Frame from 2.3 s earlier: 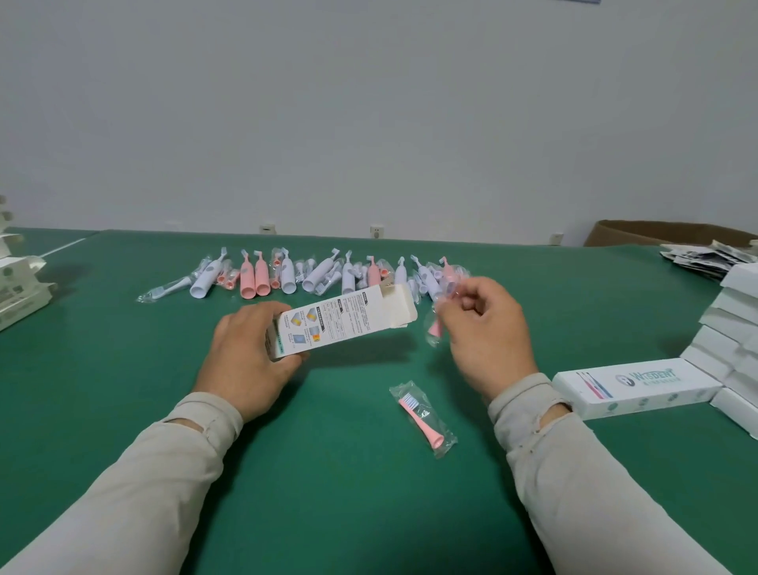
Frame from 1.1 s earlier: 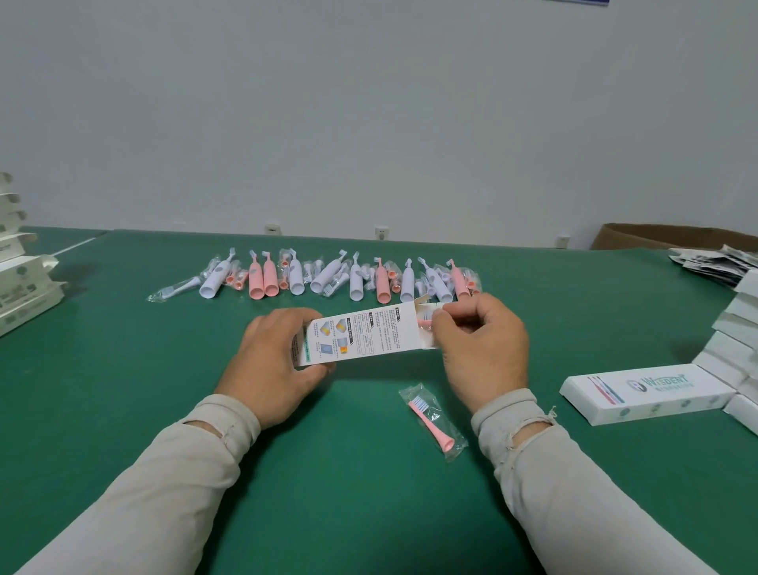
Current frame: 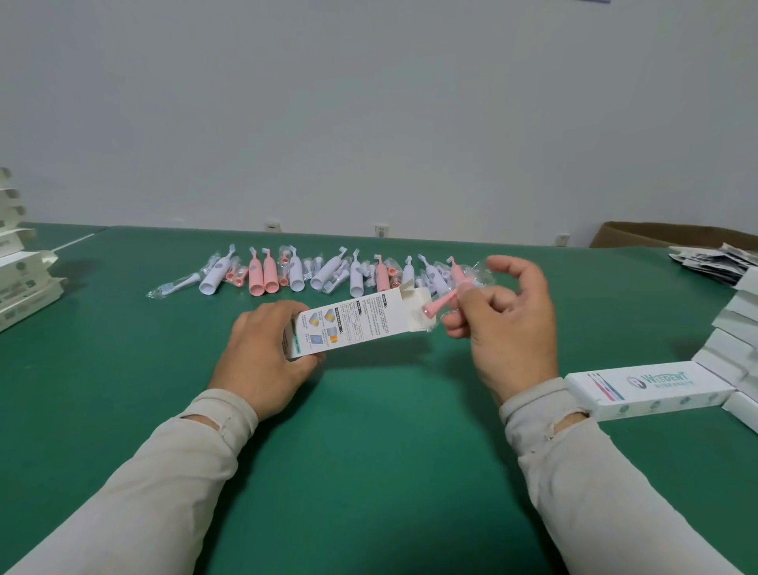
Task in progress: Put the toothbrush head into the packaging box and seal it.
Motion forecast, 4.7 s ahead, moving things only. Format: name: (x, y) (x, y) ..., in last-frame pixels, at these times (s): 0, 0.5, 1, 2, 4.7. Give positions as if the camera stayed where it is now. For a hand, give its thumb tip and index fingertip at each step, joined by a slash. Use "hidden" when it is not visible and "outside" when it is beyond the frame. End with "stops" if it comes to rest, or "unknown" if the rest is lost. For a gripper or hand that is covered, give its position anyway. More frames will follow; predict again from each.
white toothbrush packaging box: (355, 321) (361, 326) (370, 329) (358, 325) (645, 374)
wrapped pink toothbrush head: (455, 293) (442, 301) (437, 307) hidden hidden
left hand: (316, 351)/(310, 313) (325, 354)/(321, 314) (331, 357)/(329, 317) (325, 356)/(319, 316) (441, 288)/(420, 282)
right hand: (462, 287)/(481, 268) (456, 292)/(465, 296) (445, 302)/(447, 308) (415, 316)/(403, 295) (400, 361)/(400, 354)

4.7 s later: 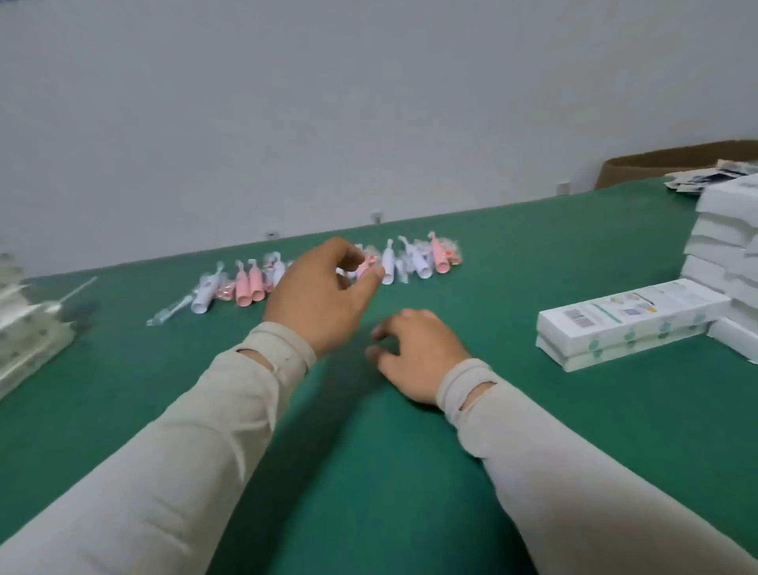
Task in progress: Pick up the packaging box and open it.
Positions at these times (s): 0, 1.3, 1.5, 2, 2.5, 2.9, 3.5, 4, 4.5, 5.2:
white toothbrush packaging box: hidden outside (189, 263) (290, 321) (245, 319) (256, 324) (257, 322) (275, 272) (342, 321) (315, 319)
left hand: (387, 271)/(369, 267) outside (191, 305)/(143, 260) (286, 303)/(317, 312) (232, 295)/(279, 284) (250, 294)/(312, 296) (247, 293)/(303, 302) (311, 296)/(306, 300) (333, 352)/(306, 333) (307, 348)/(291, 322)
right hand: (371, 345)/(374, 339) (306, 356)/(306, 349) (299, 313)/(301, 320) (324, 330)/(313, 338) (300, 361)/(308, 354) (309, 358)/(311, 364) (310, 354)/(305, 349) (337, 334)/(337, 326) (403, 301)/(393, 301) (387, 303)/(365, 304)

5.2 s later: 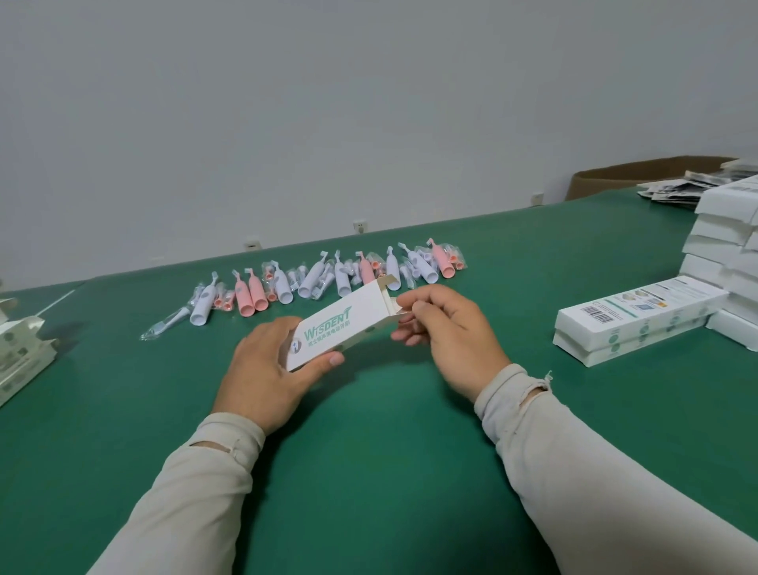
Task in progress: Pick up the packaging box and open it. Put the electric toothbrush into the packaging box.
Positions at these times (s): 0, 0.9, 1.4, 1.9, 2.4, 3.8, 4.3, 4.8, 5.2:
white toothbrush packaging box: (341, 324) (319, 298) (318, 301) (320, 299) (283, 301) (325, 320) (329, 323) (334, 325) (329, 319)
pink electric toothbrush: (442, 258) (442, 258) (436, 250) (411, 277) (368, 324) (405, 291) (387, 308) hidden hidden
left hand: (336, 353)/(310, 328) (315, 322)/(274, 313) (317, 326)/(279, 319) (316, 323)/(279, 321) (285, 332)/(257, 335) (312, 356)/(285, 314) (319, 358)/(293, 315) (325, 360)/(299, 317) (315, 355)/(286, 315)
right hand: (414, 304)/(395, 305) (454, 242)/(456, 223) (445, 252)/(451, 260) (462, 297)/(472, 299) (377, 336)/(400, 358) (421, 278)/(431, 277) (399, 304)/(394, 291) (390, 317)/(387, 320) (437, 290)/(422, 285)

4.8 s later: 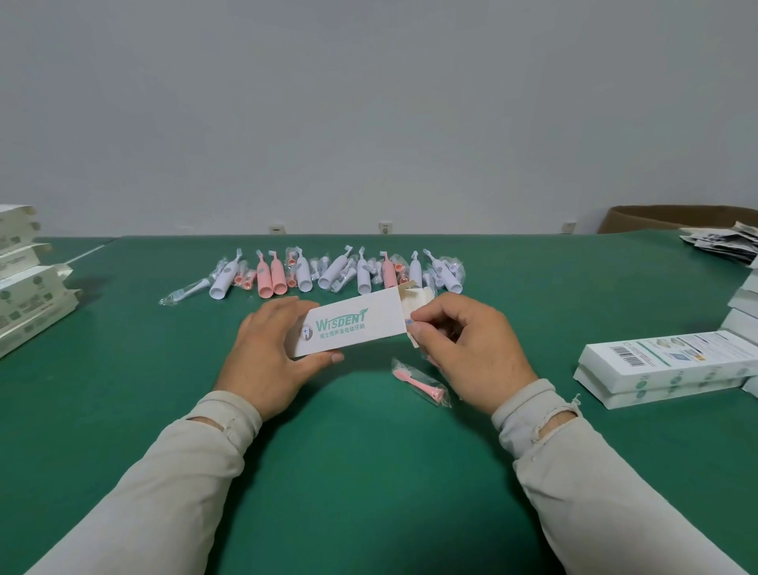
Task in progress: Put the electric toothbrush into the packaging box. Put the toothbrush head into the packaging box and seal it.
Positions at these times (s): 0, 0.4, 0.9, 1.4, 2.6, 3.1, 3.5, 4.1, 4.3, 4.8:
white toothbrush packaging box: (351, 321) (348, 315) (347, 310) (359, 323) (361, 325) (353, 319) (359, 324) (363, 329) (360, 325) (366, 328)
wrapped pink toothbrush head: (420, 383) (420, 383) (402, 381) (451, 293) (431, 309) hidden hidden hidden hidden hidden
wrapped pink toothbrush head: (449, 371) (449, 371) (449, 371) (449, 371) (449, 371) (438, 361) (455, 289) (437, 296) (425, 301) hidden
left hand: (337, 355)/(317, 307) (328, 348)/(305, 303) (324, 345)/(304, 303) (338, 355)/(320, 308) (342, 357)/(324, 310) (332, 351)/(310, 308) (339, 355)/(321, 312) (346, 362)/(329, 312) stops
right hand: (411, 323)/(407, 325) (462, 304)/(449, 295) (395, 368)/(396, 356) (460, 292)/(476, 276) (453, 305)/(442, 302) (444, 364)/(447, 363) (456, 283)/(462, 269) (431, 297)/(458, 281) (438, 299)/(437, 299) (447, 308)/(443, 293)

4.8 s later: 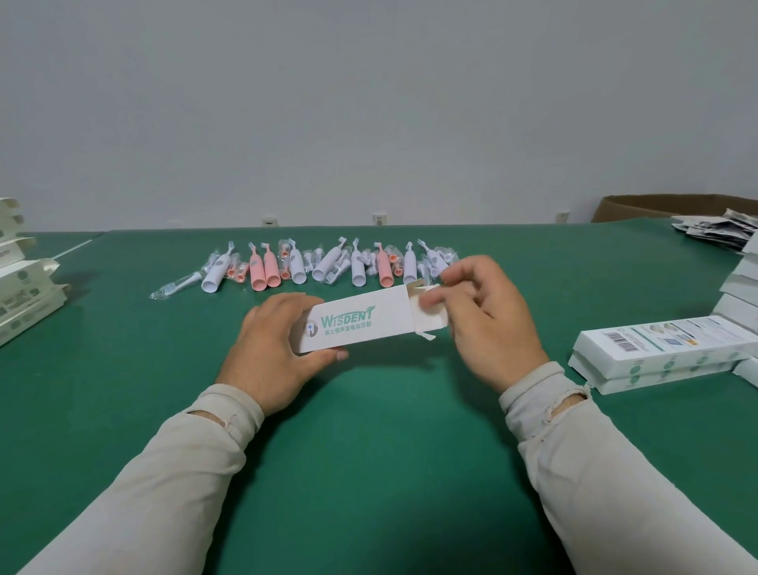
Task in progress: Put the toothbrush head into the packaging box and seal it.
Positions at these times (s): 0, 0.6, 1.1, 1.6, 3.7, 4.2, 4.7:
white toothbrush packaging box: (361, 318) (359, 315) (356, 308) (358, 310) (630, 331) stops
left hand: (342, 351)/(323, 303) (342, 349)/(322, 302) (338, 343)/(318, 301) (340, 344)/(322, 297) (461, 285)/(444, 267) (44, 339)/(25, 322) outside
right hand: (443, 296)/(438, 282) (415, 306)/(404, 290) (416, 291)/(429, 260) (414, 295)/(419, 296) (422, 340)/(418, 333) (380, 383)/(382, 379) (369, 378)/(370, 385)

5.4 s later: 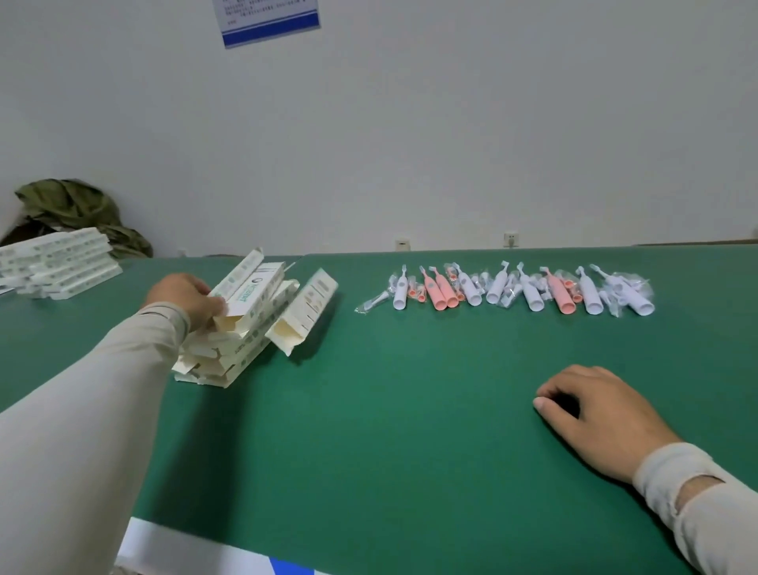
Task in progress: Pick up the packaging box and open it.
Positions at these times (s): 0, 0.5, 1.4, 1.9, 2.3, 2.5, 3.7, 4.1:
white toothbrush packaging box: (252, 293) (245, 284) (566, 317) (466, 338) (479, 328) (483, 327) (485, 329) (537, 308)
white toothbrush packaging box: (303, 311) (340, 329) stops
white toothbrush packaging box: (236, 276) (305, 333) stops
left hand: (223, 305)/(216, 302) (222, 295)/(212, 295) (542, 329)/(539, 332) (457, 300)/(479, 316) (476, 307)/(510, 324) (480, 307)/(513, 327) (486, 304)/(516, 324) (527, 363)/(520, 316)
right hand: (535, 400)/(536, 404) (536, 398)/(539, 404) (593, 330)/(572, 337) (539, 369)/(541, 370) (539, 376)/(540, 379) (540, 366)/(548, 377) (543, 363)/(540, 359) (617, 325)/(610, 320)

